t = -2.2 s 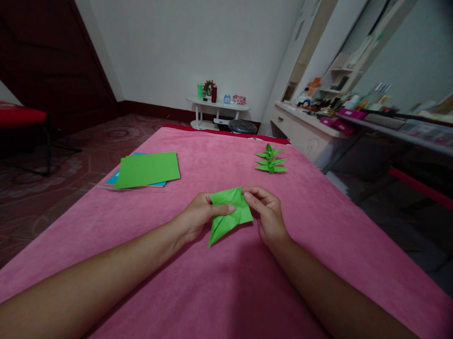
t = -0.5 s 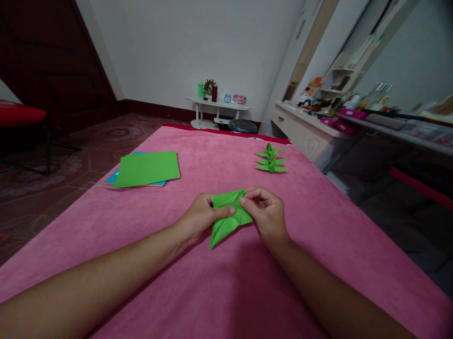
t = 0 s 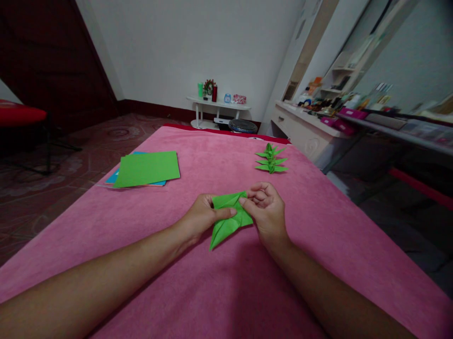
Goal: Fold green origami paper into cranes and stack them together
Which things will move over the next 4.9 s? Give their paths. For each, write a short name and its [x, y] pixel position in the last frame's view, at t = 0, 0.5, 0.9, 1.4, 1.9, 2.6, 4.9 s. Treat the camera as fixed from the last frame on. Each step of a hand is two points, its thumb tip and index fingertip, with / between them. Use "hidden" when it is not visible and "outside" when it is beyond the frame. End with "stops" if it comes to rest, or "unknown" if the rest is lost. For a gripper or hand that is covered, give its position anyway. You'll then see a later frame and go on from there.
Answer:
partly folded green origami paper: [231, 217] [230, 216] [227, 217] [228, 217] [228, 214] [230, 218] [218, 193]
left hand: [241, 212]/[240, 207] [239, 212]/[239, 207] [236, 216]/[239, 208] [236, 215]/[239, 207] [236, 212]/[238, 204] [239, 217]/[240, 211] [223, 189]/[223, 187]
right hand: [241, 199]/[253, 191] [242, 198]/[244, 191] [242, 202]/[238, 195] [241, 199]/[239, 198] [243, 196]/[245, 191] [250, 191]/[246, 204] [239, 196]/[248, 176]

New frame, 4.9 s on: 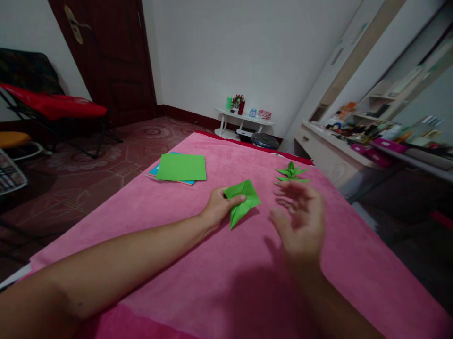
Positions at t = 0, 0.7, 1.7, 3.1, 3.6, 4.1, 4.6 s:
partly folded green origami paper: [242, 201] [245, 209] [252, 216] [245, 214] [246, 213] [248, 219] [250, 194]
left hand: [248, 198]/[247, 197] [254, 209]/[248, 203] [255, 249]/[249, 212] [230, 241]/[229, 211] [238, 244]/[245, 211] [224, 234]/[232, 204] [249, 180]/[248, 183]
right hand: [266, 207]/[274, 190] [247, 214]/[250, 219] [259, 211]/[261, 211] [234, 245]/[250, 213] [234, 246]/[250, 213] [250, 213]/[253, 206] [254, 197]/[256, 201]

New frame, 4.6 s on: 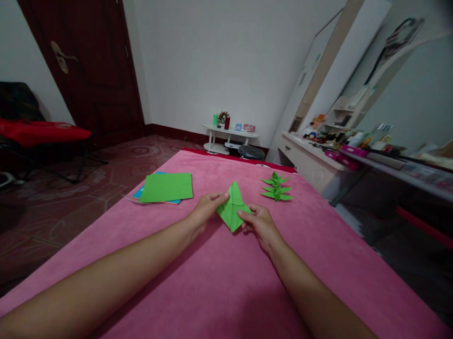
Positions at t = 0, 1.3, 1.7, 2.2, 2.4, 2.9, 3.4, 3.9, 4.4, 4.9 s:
partly folded green origami paper: [234, 208] [238, 221] [238, 222] [236, 225] [235, 226] [234, 228] [233, 234] [237, 245] [236, 240] [229, 224]
left hand: [231, 195]/[232, 197] [236, 199]/[241, 205] [238, 201]/[242, 208] [238, 203]/[239, 209] [239, 204]/[239, 211] [243, 210]/[242, 210] [244, 212]/[242, 215] [252, 223]/[248, 226] [248, 217]/[245, 220] [235, 203]/[233, 203]
right hand: [237, 212]/[241, 215] [245, 207]/[244, 209] [245, 207]/[245, 210] [243, 209]/[242, 213] [242, 210]/[241, 213] [242, 211]/[243, 214] [240, 210]/[243, 210] [249, 205]/[253, 224] [245, 204]/[248, 222] [228, 217]/[230, 222]

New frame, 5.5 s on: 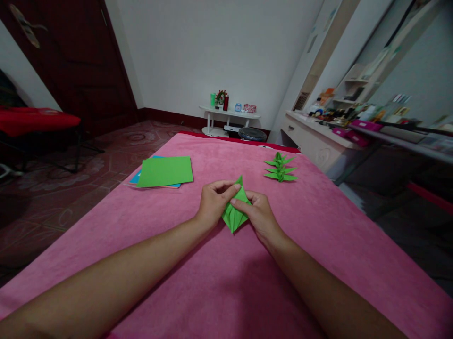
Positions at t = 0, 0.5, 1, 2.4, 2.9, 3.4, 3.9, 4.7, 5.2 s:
partly folded green origami paper: [236, 208] [234, 207] [237, 208] [242, 189] [249, 194] [252, 197] [239, 182] [235, 206] [236, 208]
left hand: [242, 187]/[240, 185] [239, 185]/[236, 183] [240, 186]/[237, 185] [234, 183]/[243, 190] [237, 184]/[238, 192] [244, 194]/[241, 203] [236, 185]/[236, 193] [231, 195]/[230, 192] [235, 210]/[234, 209]
right hand: [231, 201]/[233, 203] [236, 195]/[238, 205] [237, 195]/[240, 204] [249, 192]/[245, 197] [256, 183]/[256, 194] [265, 175]/[256, 188] [244, 191]/[245, 184] [243, 209]/[243, 209] [247, 210]/[244, 210]

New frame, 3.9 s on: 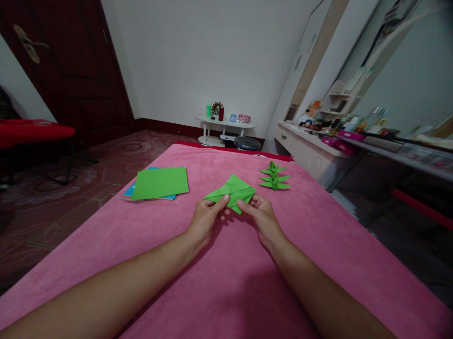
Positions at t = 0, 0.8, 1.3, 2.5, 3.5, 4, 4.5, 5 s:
partly folded green origami paper: [233, 193] [230, 216] [231, 218] stops
left hand: [230, 196]/[230, 204] [226, 205]/[225, 202] [231, 220]/[229, 220] [229, 221]/[225, 218] [229, 222]/[224, 219] [229, 213]/[222, 210] [227, 223]/[223, 211] [227, 224]/[231, 213]
right hand: [238, 202]/[239, 194] [238, 220]/[238, 220] [243, 220]/[240, 220] [246, 218]/[245, 215] [251, 230]/[248, 225] [239, 233]/[236, 232] [236, 236]/[231, 228] [254, 222]/[250, 226]

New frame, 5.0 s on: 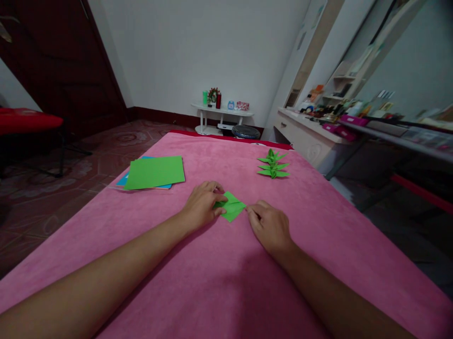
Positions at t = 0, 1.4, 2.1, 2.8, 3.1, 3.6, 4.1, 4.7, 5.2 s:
left hand: [225, 212]/[229, 202] [231, 205]/[233, 201] [228, 202]/[231, 204] [226, 201]/[230, 203] [225, 203]/[229, 205] stops
right hand: [252, 209]/[248, 214] [243, 203]/[241, 202] [243, 203]/[239, 202] [243, 203]/[240, 205] [243, 203]/[239, 206] [248, 206]/[240, 209] [248, 205]/[237, 201] [255, 209]/[251, 212] [246, 212]/[246, 214]

